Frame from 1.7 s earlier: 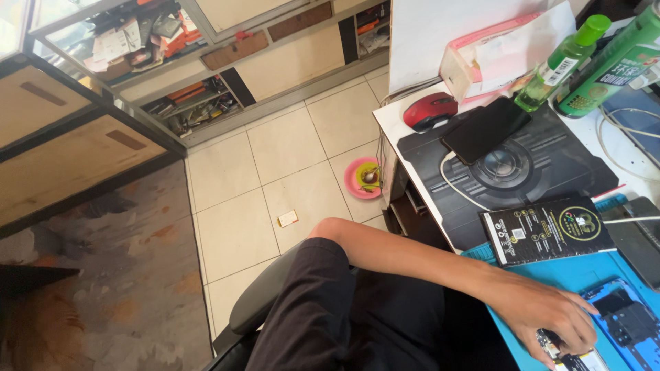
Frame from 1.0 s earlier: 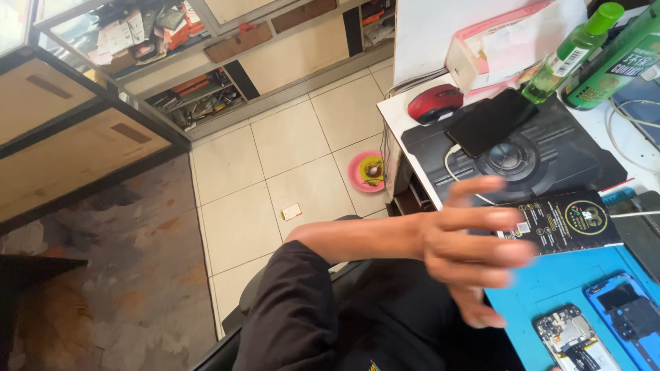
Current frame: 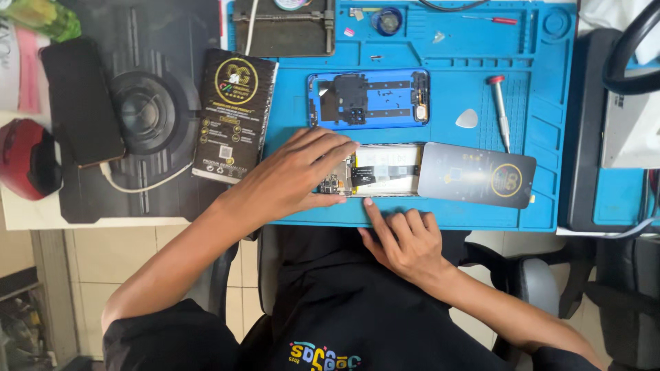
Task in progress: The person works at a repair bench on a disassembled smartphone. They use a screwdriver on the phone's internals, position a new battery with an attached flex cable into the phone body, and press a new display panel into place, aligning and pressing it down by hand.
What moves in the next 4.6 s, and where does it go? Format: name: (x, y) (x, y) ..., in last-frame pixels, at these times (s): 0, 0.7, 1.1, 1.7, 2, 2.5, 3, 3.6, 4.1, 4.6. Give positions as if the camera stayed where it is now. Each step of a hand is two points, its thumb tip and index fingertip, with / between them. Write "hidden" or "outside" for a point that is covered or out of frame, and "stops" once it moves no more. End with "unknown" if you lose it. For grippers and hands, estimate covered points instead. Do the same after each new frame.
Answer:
left hand: (339, 204)/(352, 145) (338, 205)/(345, 174) (335, 203)/(343, 176) (342, 199)/(346, 174) (344, 194)/(348, 175) stops
right hand: (357, 219)/(360, 191) (362, 221)/(366, 194) (365, 226)/(367, 201) (366, 228)/(367, 202) (367, 227)/(369, 202) (370, 226)/(366, 202) (370, 224)/(366, 200) (365, 230)/(365, 201) stops

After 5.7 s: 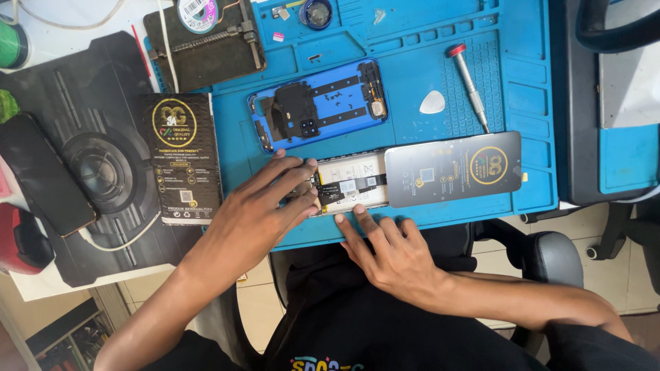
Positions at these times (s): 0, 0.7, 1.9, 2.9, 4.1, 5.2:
left hand: (313, 217)/(311, 199) (312, 217)/(313, 196) (313, 217)/(312, 195) (313, 217)/(312, 195) (325, 206)/(309, 162) (409, 209)/(413, 118)
right hand: (348, 241)/(342, 216) (347, 241)/(342, 215) (347, 243)/(341, 215) (347, 243)/(341, 216) (359, 295)/(347, 283) (491, 203)/(537, 86)

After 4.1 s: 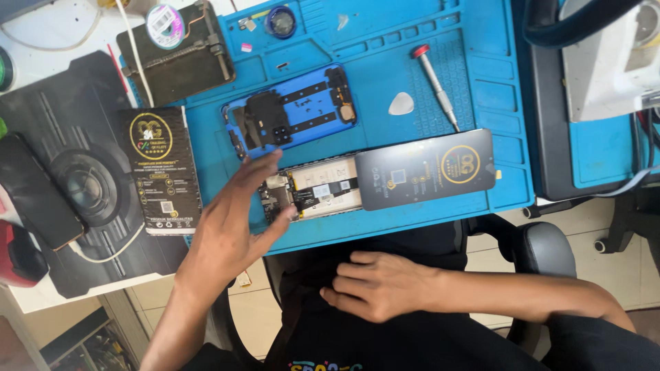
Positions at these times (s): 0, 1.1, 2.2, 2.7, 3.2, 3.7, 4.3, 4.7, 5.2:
silver screwdriver with red cap: (436, 88) (436, 88) (436, 88) (436, 88) (436, 88) (434, 84) (451, 69) (454, 65) (455, 66)
left hand: (297, 212)/(276, 170) (382, 211)/(377, 121) (382, 219)/(381, 129) (383, 217)/(381, 131) (385, 219)/(378, 130) (384, 147)/(388, 115) (385, 104)/(396, 95) (380, 112)/(393, 106) (384, 107)/(390, 105)
right hand: (339, 298)/(327, 287) (463, 203)/(495, 83) (464, 205)/(498, 82) (466, 210)/(495, 84) (461, 211)/(501, 85) (431, 107)/(454, 17) (432, 85)/outside (441, 80)/(432, 5) (448, 83)/(438, 18)

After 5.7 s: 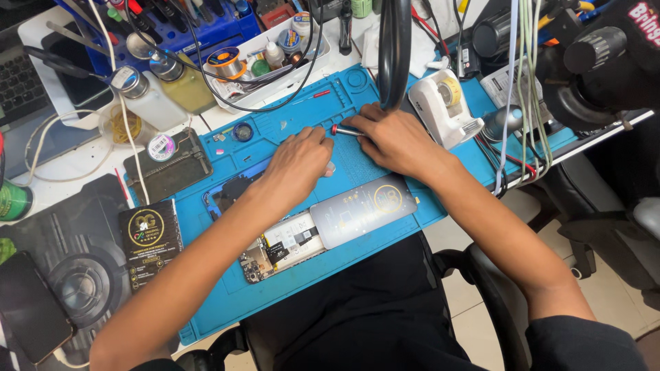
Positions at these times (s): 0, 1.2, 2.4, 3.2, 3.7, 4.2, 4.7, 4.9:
metal opening pick: (329, 169) (220, 165) (223, 170) (218, 170) (219, 168) (225, 161) (226, 167) (226, 167)
left hand: (328, 170)/(325, 155) (231, 161)/(231, 157) (238, 163)/(235, 155) (226, 179)/(227, 158) (222, 177)/(227, 160) (228, 157)/(229, 157) (227, 162)/(225, 155) (230, 164)/(225, 156)
right hand: (345, 137)/(324, 110) (349, 137)/(331, 120) (349, 136)/(332, 117) (353, 134)/(329, 100) (357, 137)/(332, 110) (360, 137)/(334, 112) stops

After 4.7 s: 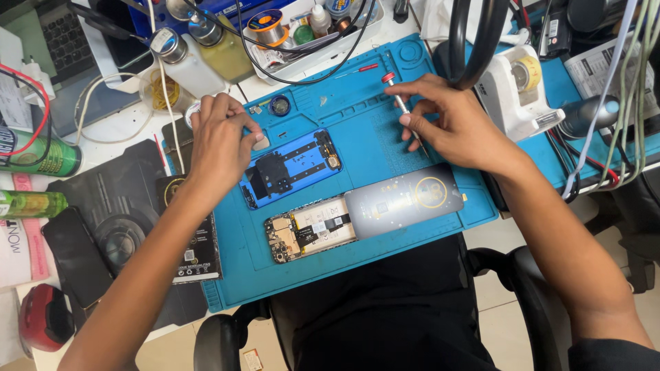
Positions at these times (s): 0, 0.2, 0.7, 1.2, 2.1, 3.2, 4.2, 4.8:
left hand: (262, 137)/(260, 129) (264, 139)/(260, 131) (292, 143)/(288, 133) (378, 254)/(345, 166) (369, 243)/(345, 165) (373, 239)/(345, 168) stops
right hand: (411, 121)/(384, 93) (410, 120)/(385, 93) (406, 118)/(388, 95) (406, 125)/(388, 109) (399, 132)/(386, 113) (402, 137)/(389, 106) (642, 168)/(628, 174) (584, 172)/(594, 174)

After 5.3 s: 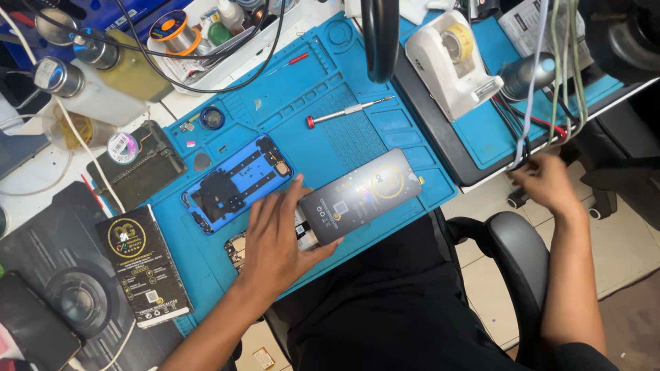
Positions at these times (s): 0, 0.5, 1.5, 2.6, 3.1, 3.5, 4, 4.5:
right hand: (497, 161)/(502, 158) (495, 211)/(501, 181) (388, 220)/(362, 150) stops

